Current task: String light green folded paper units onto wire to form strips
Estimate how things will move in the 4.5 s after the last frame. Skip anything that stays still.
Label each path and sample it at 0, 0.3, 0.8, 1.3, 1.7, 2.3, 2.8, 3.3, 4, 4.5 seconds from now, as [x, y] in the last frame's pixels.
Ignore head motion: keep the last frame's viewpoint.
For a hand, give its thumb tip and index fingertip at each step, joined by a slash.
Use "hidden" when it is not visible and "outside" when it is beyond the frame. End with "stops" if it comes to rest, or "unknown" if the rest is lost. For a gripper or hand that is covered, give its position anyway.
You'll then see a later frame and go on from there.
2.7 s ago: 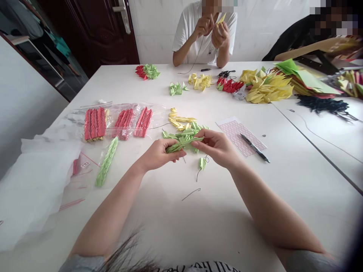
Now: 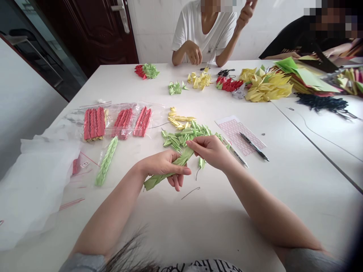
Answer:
light green paper strip strung on black wire: [168, 171] [173, 159] [175, 158] [175, 158] [170, 168] [171, 167] [172, 168] [171, 154] [146, 139] [153, 155]
light green folded paper unit: [202, 162] [202, 162] [202, 162] [202, 162] [202, 162] [202, 162] [202, 162] [202, 162] [202, 159] [209, 165]
left hand: [197, 175]/[183, 174] [195, 169]/[183, 166] [195, 166]/[185, 165] [197, 163]/[185, 164] [195, 154]/[184, 165] [187, 141]/[184, 161] [188, 143]/[183, 164] [186, 159]/[174, 158] [163, 141]/[158, 142] [161, 164]/[158, 159]
right hand: [185, 141]/[199, 154] [190, 138]/[203, 151] [192, 142]/[200, 153] [192, 137]/[205, 150] [189, 141]/[201, 152] [201, 139]/[201, 142] [203, 135]/[203, 138] [200, 142]/[201, 146] [206, 168]/[199, 171] [217, 157]/[216, 159]

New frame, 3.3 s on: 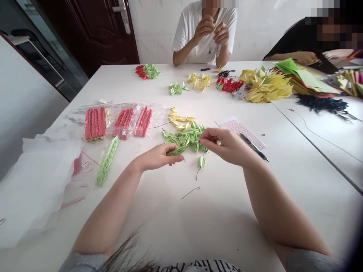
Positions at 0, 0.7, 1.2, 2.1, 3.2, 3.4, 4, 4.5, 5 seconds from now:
light green paper strip strung on black wire: [171, 153] [147, 138] [153, 154] [143, 173] stops
light green folded paper unit: [202, 162] [202, 159] [209, 165] [198, 161] [192, 167] [191, 168] [186, 164] [188, 167] [188, 167]
left hand: [187, 158]/[175, 158] [164, 140]/[158, 142] [162, 164]/[159, 159] [203, 165]/[197, 170] [187, 168]/[192, 165] [188, 168]/[193, 166] [183, 163]/[186, 166] [188, 168]/[189, 171] [192, 165]/[187, 162]
right hand: [201, 141]/[201, 146] [206, 168]/[199, 171] [217, 157]/[216, 159] [223, 151]/[224, 153] [199, 170]/[196, 170] [199, 172]/[192, 169] [189, 168]/[184, 160] [186, 169]/[186, 163] [194, 163]/[194, 161]

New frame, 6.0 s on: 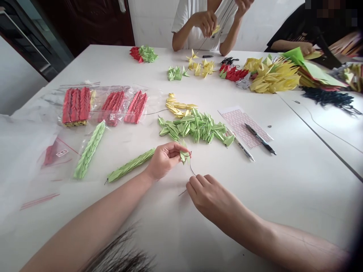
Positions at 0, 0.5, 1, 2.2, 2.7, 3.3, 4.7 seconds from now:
light green folded paper unit: [184, 156] [185, 156] [182, 151] [184, 157] [187, 164] [191, 166] [185, 167]
thin wire needle with loop: [184, 192] [177, 204] hidden hidden hidden hidden hidden
left hand: [188, 157]/[188, 153] [190, 156]/[189, 151] [186, 149]/[182, 151] [191, 150]/[186, 155] [196, 157]/[189, 163] [188, 159]/[188, 166] [198, 160]/[189, 165]
right hand: [203, 190]/[200, 198] [189, 192]/[189, 204] [204, 156]/[196, 152] [198, 145]/[198, 145] [190, 153]/[188, 155] [190, 154]/[190, 157] [194, 155]/[192, 161]

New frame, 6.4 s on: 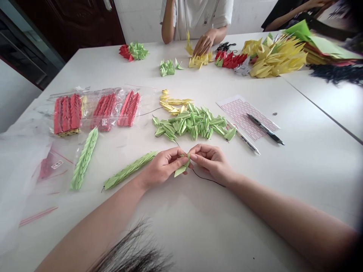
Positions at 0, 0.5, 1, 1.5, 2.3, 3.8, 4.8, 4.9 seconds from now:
left hand: [190, 158]/[188, 164] [192, 160]/[188, 167] [192, 159]/[187, 166] [192, 160]/[187, 167] [194, 167]/[185, 168] [191, 161]/[182, 166] [187, 156]/[185, 165] [187, 157]/[187, 163]

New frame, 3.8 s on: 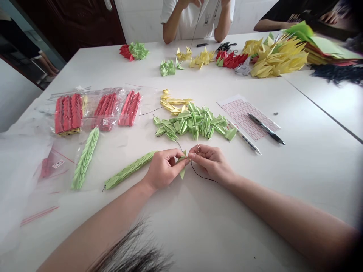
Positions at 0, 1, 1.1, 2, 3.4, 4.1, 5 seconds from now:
light green folded paper unit: [183, 165] [182, 164] [182, 163] [180, 151] [183, 157] [188, 150] [188, 151]
left hand: [192, 160]/[183, 165] [189, 156]/[186, 165] [188, 156]/[188, 162] [181, 146]/[181, 143] [184, 149]/[187, 150] [189, 153]/[187, 150] [192, 156]/[188, 157]
right hand: [188, 153]/[190, 159] [189, 152]/[189, 159] [190, 151]/[190, 157] [193, 145]/[187, 148] [186, 156]/[193, 157] [190, 150]/[188, 155] [188, 154]/[188, 158]

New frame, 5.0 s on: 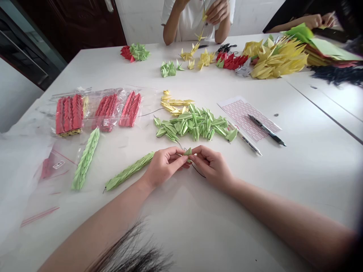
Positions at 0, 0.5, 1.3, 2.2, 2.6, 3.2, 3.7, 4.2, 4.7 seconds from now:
left hand: [193, 157]/[189, 158] [198, 163]/[189, 160] [196, 162]/[189, 162] [193, 154]/[190, 159] [195, 156]/[190, 162] [196, 158]/[191, 165] [190, 151]/[190, 156] [193, 155]/[188, 161] [198, 156]/[191, 163]
right hand: [189, 156]/[189, 159] [192, 156]/[190, 157] [196, 152]/[192, 153] [191, 154]/[189, 154] [190, 153]/[190, 155] [196, 147]/[194, 147] [198, 148]/[189, 142] [189, 153]/[188, 156] [195, 153]/[190, 152]

